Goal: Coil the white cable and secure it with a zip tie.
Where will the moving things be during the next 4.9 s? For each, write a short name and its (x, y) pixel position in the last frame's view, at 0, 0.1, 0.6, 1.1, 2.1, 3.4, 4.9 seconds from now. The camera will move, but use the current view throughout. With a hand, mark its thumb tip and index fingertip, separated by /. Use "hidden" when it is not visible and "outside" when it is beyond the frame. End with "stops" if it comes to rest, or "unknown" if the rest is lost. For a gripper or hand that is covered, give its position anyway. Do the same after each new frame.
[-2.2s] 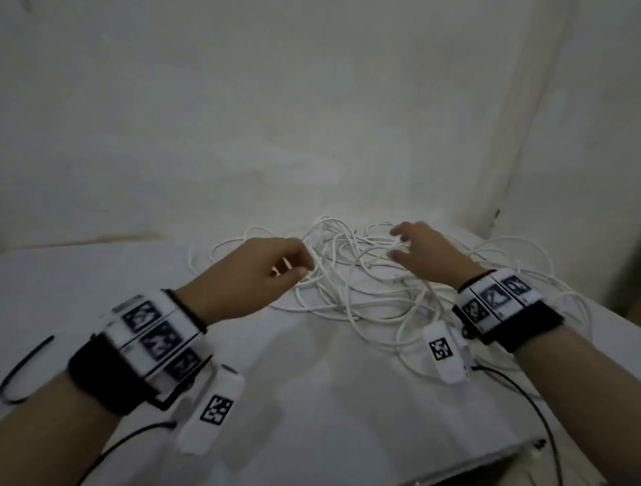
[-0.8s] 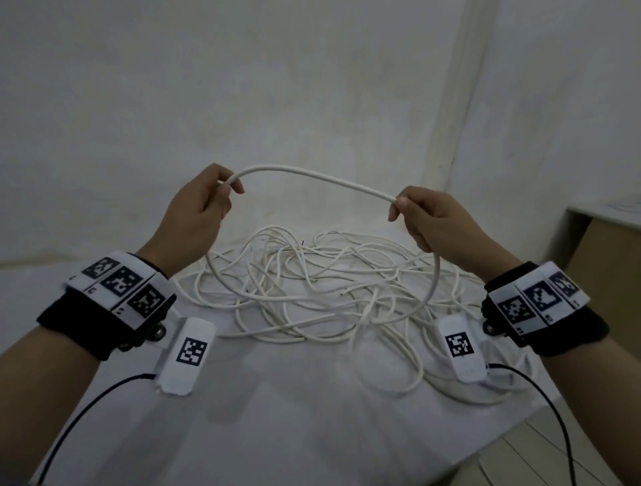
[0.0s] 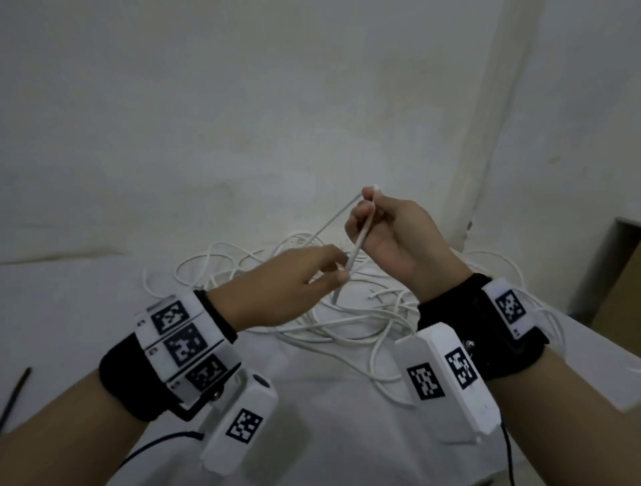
white cable: (363, 233) (341, 227) (266, 185) (181, 140) (174, 251) (164, 231) (190, 299)
left hand: (347, 270)/(355, 270) (337, 268)/(336, 284) (247, 202)/(244, 245) (102, 166)/(95, 203) (183, 217)/(205, 256) (120, 251)/(114, 275) (188, 259)/(192, 286)
right hand: (370, 192)/(364, 193) (357, 184)/(349, 189) (312, 170)/(320, 199) (306, 192)/(307, 202) (212, 231)/(214, 223) (288, 283)/(278, 275) (203, 276)/(198, 274)

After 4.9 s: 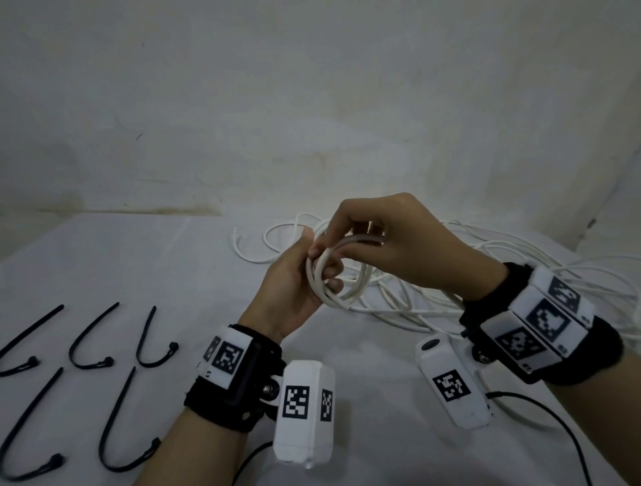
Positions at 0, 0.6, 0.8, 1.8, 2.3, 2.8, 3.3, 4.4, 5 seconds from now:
white cable: (335, 269) (338, 263) (343, 261) (298, 241) (310, 246) (330, 267) (330, 264) (317, 248) (283, 235)
left hand: (308, 226)/(318, 254) (297, 219)/(315, 255) (306, 221)/(322, 254) (258, 212)/(267, 236) (276, 215)/(287, 241) (301, 222)/(332, 241) (294, 217)/(305, 249) (277, 215)/(284, 241) (239, 211)/(250, 231)
right hand: (332, 246)/(330, 243) (342, 233)/(326, 212) (348, 226)/(332, 215) (382, 293)/(359, 302) (337, 278)/(339, 263) (315, 253)/(317, 248) (329, 224)/(318, 202) (383, 194)/(390, 200) (410, 214)/(415, 215)

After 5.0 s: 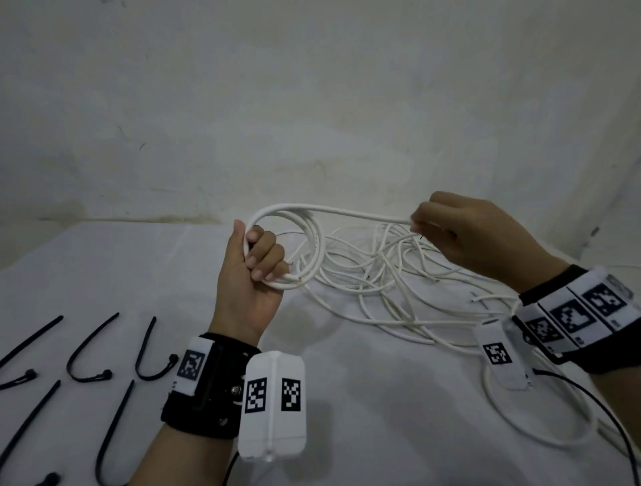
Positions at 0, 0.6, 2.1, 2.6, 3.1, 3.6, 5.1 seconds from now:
white cable: (285, 246) (284, 248) (341, 271) (336, 262) (344, 260) (379, 278) (419, 218)
left hand: (240, 222)/(252, 243) (240, 220)/(255, 241) (311, 222)/(317, 256) (300, 224)/(313, 252) (299, 221)/(303, 254) (349, 231)/(340, 262) (375, 209)/(386, 188)
right hand: (413, 225)/(418, 226) (398, 294)/(377, 301) (344, 235)/(324, 215) (336, 221)/(321, 221) (352, 195)/(348, 240) (380, 200)/(413, 251) (473, 179)/(468, 225)

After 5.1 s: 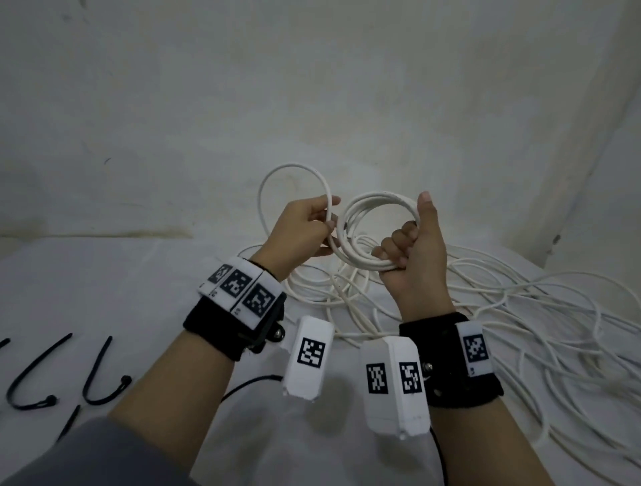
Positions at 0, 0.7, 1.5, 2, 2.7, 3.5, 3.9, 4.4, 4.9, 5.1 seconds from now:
white cable: (374, 230) (345, 264) (335, 272) (329, 288) (298, 224) (300, 236) (265, 217) (237, 210) (239, 213) (264, 218)
left hand: (332, 222)/(344, 202) (327, 231)/(337, 234) (323, 226)/(341, 243) (333, 238)/(324, 261) (272, 185)/(284, 211) (269, 184)/(274, 222) (217, 177)/(225, 206) (183, 176)/(200, 205) (195, 178)/(214, 207) (239, 180)/(251, 210)
right hand: (421, 193)/(416, 237) (382, 217)/(378, 259) (352, 232)/(341, 249) (329, 224)/(313, 216) (306, 205)/(306, 185) (312, 196)/(305, 198) (338, 209)/(331, 204) (350, 222)/(337, 219) (299, 253)/(284, 252) (286, 243)/(284, 240)

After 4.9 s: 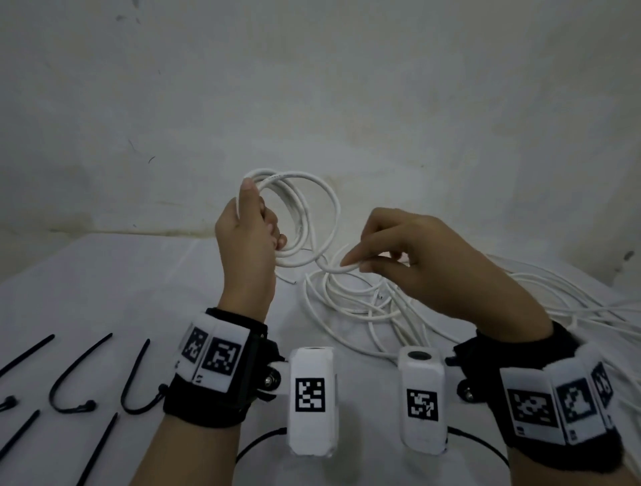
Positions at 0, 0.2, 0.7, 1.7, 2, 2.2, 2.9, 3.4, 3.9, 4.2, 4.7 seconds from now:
white cable: (289, 218) (318, 225) (357, 247) (370, 257) (375, 256) (371, 254) (367, 246) (358, 238) (356, 234) (362, 240) (377, 231)
left hand: (244, 178)/(263, 211) (291, 182)/(302, 215) (333, 200)/(335, 242) (335, 189)/(349, 242) (367, 206)/(367, 244) (362, 198)/(362, 239) (346, 194)/(334, 232) (331, 184)/(328, 226) (328, 184)/(327, 223) (335, 188)/(334, 231) (332, 215)/(364, 227)
right hand: (354, 266)/(339, 264) (344, 255)/(342, 251) (342, 240)/(372, 230) (371, 199)/(388, 203) (378, 197)/(395, 202) (383, 197)/(393, 200) (398, 209)/(393, 217) (370, 224)/(387, 206) (380, 186)/(364, 181) (387, 185)/(370, 208) (418, 176)/(407, 217)

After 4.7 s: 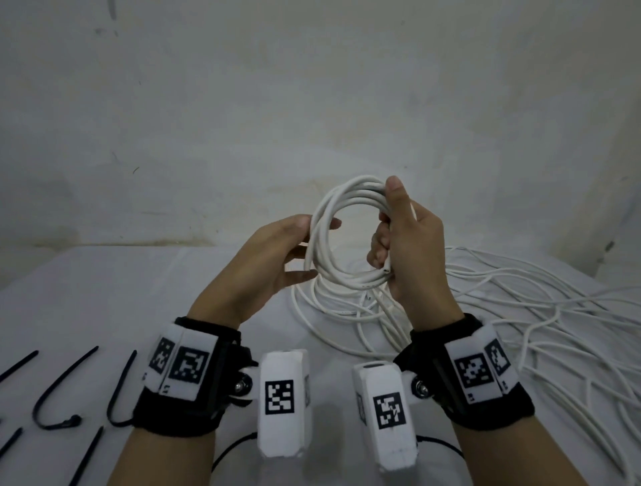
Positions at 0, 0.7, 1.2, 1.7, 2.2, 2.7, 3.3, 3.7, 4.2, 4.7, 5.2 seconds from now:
white cable: (355, 233) (375, 228) (374, 229) (372, 232) (353, 247) (347, 247) (345, 242) (304, 265) (297, 318) (291, 324) (321, 306)
black zip tie: (87, 456) (87, 456) (87, 456) (87, 456) (87, 456) (87, 456) (87, 456) (87, 456) (87, 456) (90, 475) (294, 347)
left hand: (311, 219)/(342, 229) (329, 246)/(337, 242) (344, 255)/(335, 233) (348, 245)/(329, 217) (327, 212)/(345, 239) (313, 201)/(336, 235) (306, 186)/(321, 232) (260, 217)/(296, 262) (118, 416)/(65, 452) (77, 476)/outside (280, 367)/(291, 364)
right hand: (392, 177)/(383, 218) (406, 174)/(398, 220) (402, 175)/(396, 221) (399, 178)/(393, 220) (372, 187)/(370, 233) (372, 186)/(364, 214) (385, 174)/(372, 237) (332, 199)/(336, 253) (316, 256)/(325, 306) (311, 260)/(319, 311) (352, 250)/(351, 300)

